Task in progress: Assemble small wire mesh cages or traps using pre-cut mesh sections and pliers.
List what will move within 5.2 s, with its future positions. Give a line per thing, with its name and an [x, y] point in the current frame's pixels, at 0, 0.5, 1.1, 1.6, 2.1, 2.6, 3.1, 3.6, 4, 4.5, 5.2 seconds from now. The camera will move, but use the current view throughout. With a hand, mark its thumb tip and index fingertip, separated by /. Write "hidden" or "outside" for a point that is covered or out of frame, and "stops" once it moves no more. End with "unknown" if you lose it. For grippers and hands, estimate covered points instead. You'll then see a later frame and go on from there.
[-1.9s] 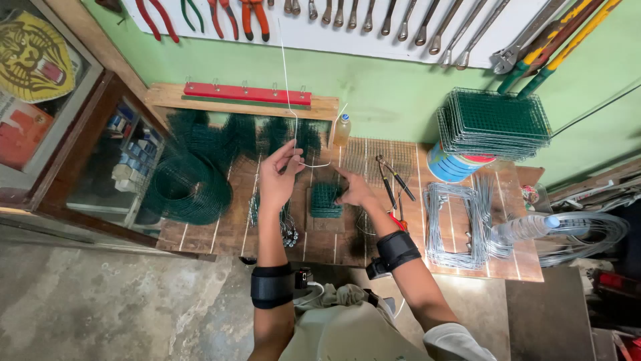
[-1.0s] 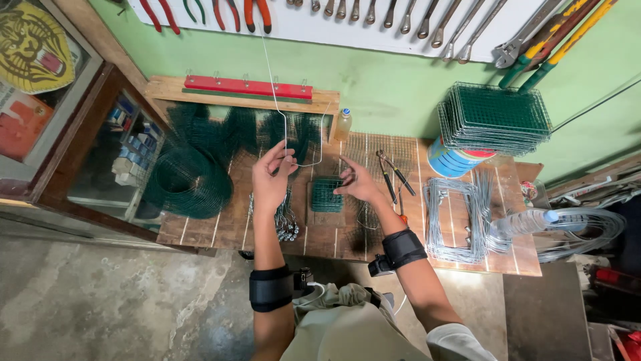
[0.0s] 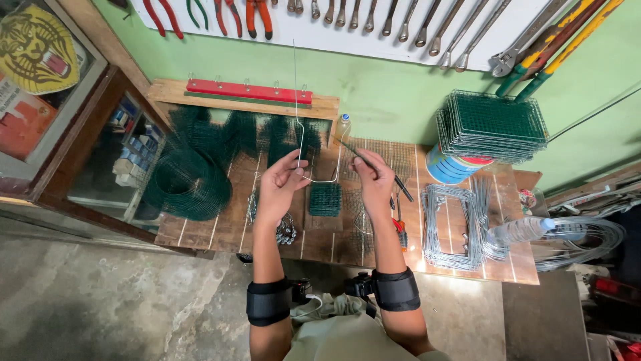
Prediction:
bent silver wire frame: [301, 145] [310, 147] [324, 154] [323, 152] [328, 154] [337, 156] [336, 156] [337, 157] [340, 162] [337, 164] [322, 147]
small green mesh square: [356, 153] [349, 162] [359, 175] [347, 168] [359, 171] [369, 166] [373, 155] [370, 167] [368, 168] [355, 171] [332, 169]
left hand: [300, 170]/[299, 151] [312, 172]/[310, 151] [322, 179]/[322, 159] [322, 178]/[321, 155] [325, 182]/[325, 157] [330, 181]/[333, 158] [328, 181]/[332, 159] [328, 181]/[333, 161] [329, 186]/[335, 166] [327, 187]/[332, 168] [336, 182]/[292, 138]
right hand: [359, 161]/[357, 151] [351, 175]/[355, 169] [363, 178]/[368, 176] [363, 174]/[368, 170] [364, 182]/[371, 166] [381, 182]/[378, 165] [381, 194]/[390, 159] [375, 177]/[389, 154] [373, 181]/[393, 158] [369, 182]/[375, 166] [349, 175]/[355, 164]

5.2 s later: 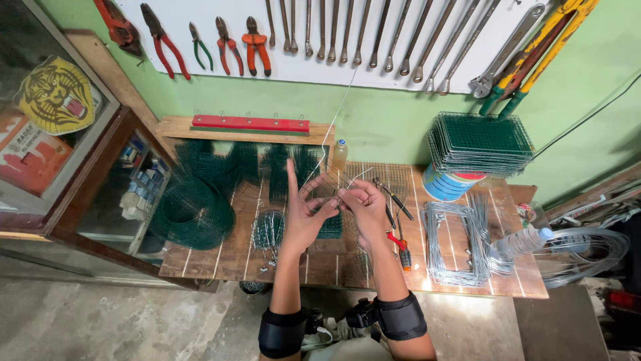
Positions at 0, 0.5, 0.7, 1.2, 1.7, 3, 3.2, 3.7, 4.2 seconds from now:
bent silver wire frame: [317, 167] [325, 169] [322, 172] [322, 172] [329, 166] [369, 162] [370, 161] [380, 161] [385, 159]
small green mesh square: [327, 188] [335, 190] [333, 189] [332, 189] [338, 187] [376, 185] [376, 183] [382, 185] [387, 183]
left hand: [331, 199]/[288, 160] [339, 209]/[317, 169] [338, 209]/[325, 173] [336, 207]/[322, 173] [344, 203]/[326, 170] [380, 201]/[367, 164] [380, 199]/[369, 164] [384, 201]/[373, 163] [387, 200]/[379, 163]
right hand: [344, 193]/[348, 182] [354, 191]/[352, 183] [356, 189]/[352, 183] [354, 192]/[351, 188] [367, 190]/[359, 182] [410, 188]/[414, 175] [410, 189]/[419, 169] [414, 192]/[412, 184] [417, 196]/[415, 185]

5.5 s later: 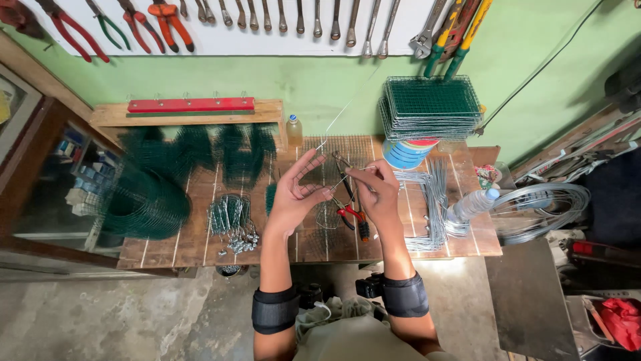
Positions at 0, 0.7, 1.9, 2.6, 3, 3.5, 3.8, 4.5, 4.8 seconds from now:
bent silver wire frame: [317, 151] [319, 149] [325, 148] [330, 148] [293, 132] [278, 124] [266, 116] [237, 103] [257, 104]
small green mesh square: [322, 173] [324, 176] [330, 170] [333, 173] [307, 161] [292, 150] [282, 144] [250, 133] [270, 133]
red-handled needle-nose pliers: [347, 211] [347, 211] [347, 211] [347, 211] [347, 211] [336, 207] [336, 211] [338, 184] [337, 159]
left hand: [327, 192]/[312, 150] [329, 192]/[317, 153] [338, 185]/[325, 150] [340, 187]/[326, 151] [315, 173]/[292, 140] [298, 161]/[274, 130] [288, 157]/[265, 124] [259, 145]/[235, 110] [276, 147]/[253, 112]
right hand: [354, 177]/[349, 168] [355, 178]/[366, 160] [360, 168]/[370, 164] [363, 171]/[375, 171] [366, 164]/[365, 159] [331, 218]/[336, 199] [336, 222]/[338, 203] [334, 192]/[336, 187] [335, 149]/[335, 156]

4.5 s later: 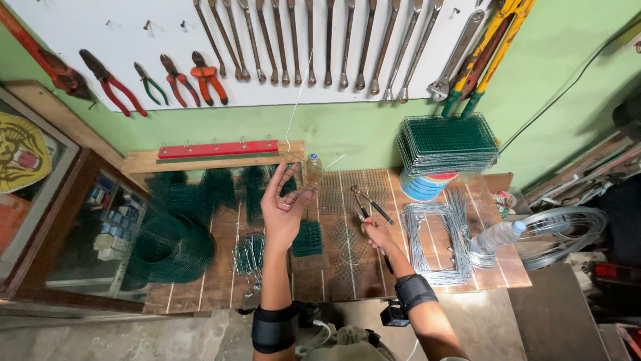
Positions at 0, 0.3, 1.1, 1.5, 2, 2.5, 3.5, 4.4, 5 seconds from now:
bent silver wire frame: [286, 155] [306, 155] [325, 166] [316, 164] [294, 166] [297, 172] [316, 177] [298, 185] [296, 187]
small green mesh square: [299, 183] [319, 183] [339, 189] [329, 189] [308, 192] [308, 197] [327, 199] [312, 208] [313, 206]
red-handled needle-nose pliers: [368, 221] [377, 201] [389, 202] [376, 199] [353, 202] [347, 205] [364, 196] [351, 208] [351, 218]
left hand: [308, 194]/[284, 162] [325, 196]/[302, 163] [344, 205]/[323, 171] [332, 205]/[311, 170] [313, 208]/[291, 174] [312, 214]/[293, 180] [327, 220]/[310, 182] [316, 226]/[296, 190] [310, 216]/[296, 196]
right hand: [363, 229]/[364, 223] [372, 190]/[371, 197] [377, 196]/[374, 201] [362, 194]/[361, 197] [343, 195]/[344, 196] [341, 201]/[341, 199] [353, 199]/[358, 192] [338, 207]/[347, 204] [343, 209]/[346, 210]

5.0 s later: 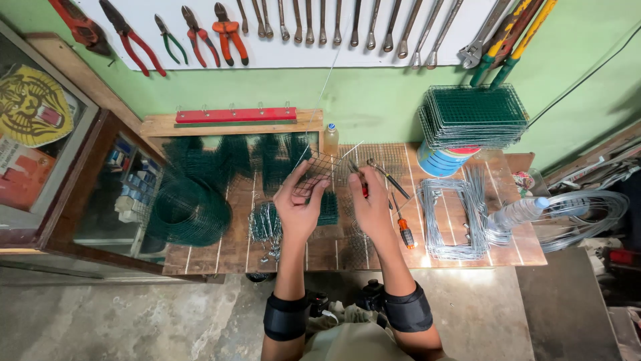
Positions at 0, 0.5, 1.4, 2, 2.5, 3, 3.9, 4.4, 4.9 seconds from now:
bent silver wire frame: [306, 152] [310, 163] [308, 158] [311, 164] [305, 151] [324, 154] [328, 153] [318, 154] [310, 154]
small green mesh square: [324, 171] [324, 178] [323, 179] [324, 181] [322, 179] [331, 181] [338, 180] [331, 180] [323, 180]
red-handled needle-nose pliers: [362, 182] [359, 184] [350, 187] [354, 184] [351, 184] [353, 197] [358, 198] [352, 199] [376, 188]
left hand: [320, 182]/[307, 161] [325, 186]/[314, 169] [328, 193]/[307, 165] [327, 188]/[314, 170] [329, 195]/[303, 160] [335, 200]/[318, 163] [342, 201]/[323, 161] [335, 202]/[311, 162] [326, 202]/[303, 165]
right hand: [353, 176]/[356, 177] [349, 177]/[353, 186] [354, 181]/[345, 196] [353, 178]/[352, 192] [356, 176]/[349, 195] [364, 181]/[349, 197] [374, 183]/[349, 191] [372, 182]/[344, 189] [363, 179]/[357, 168]

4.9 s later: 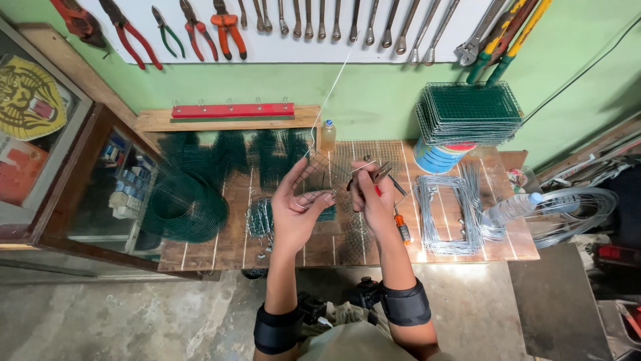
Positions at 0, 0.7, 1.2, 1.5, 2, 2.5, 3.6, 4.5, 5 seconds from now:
bent silver wire frame: [309, 149] [313, 151] [321, 153] [329, 158] [337, 150] [354, 170] [350, 168] [358, 168] [344, 167]
small green mesh square: [322, 175] [318, 176] [328, 169] [347, 162] [367, 139] [377, 147] [376, 146] [377, 139] [363, 137]
red-handled needle-nose pliers: [376, 183] [369, 179] [374, 176] [389, 164] [414, 155] [420, 155] [416, 163] [412, 165] [420, 163]
left hand: [326, 198]/[302, 161] [325, 196]/[305, 159] [336, 187]/[310, 151] [325, 173]/[314, 151] [361, 165]/[351, 152] [386, 174]/[372, 166] [368, 167]/[359, 164] [376, 164]/[366, 161] [363, 162]/[353, 160]
right hand: [363, 175]/[356, 164] [355, 175]/[351, 173] [359, 170]/[359, 172] [375, 159]/[375, 161] [397, 149]/[395, 145] [407, 145]/[402, 144] [402, 155]/[394, 151] [396, 156]/[393, 160] [407, 154]/[397, 153]

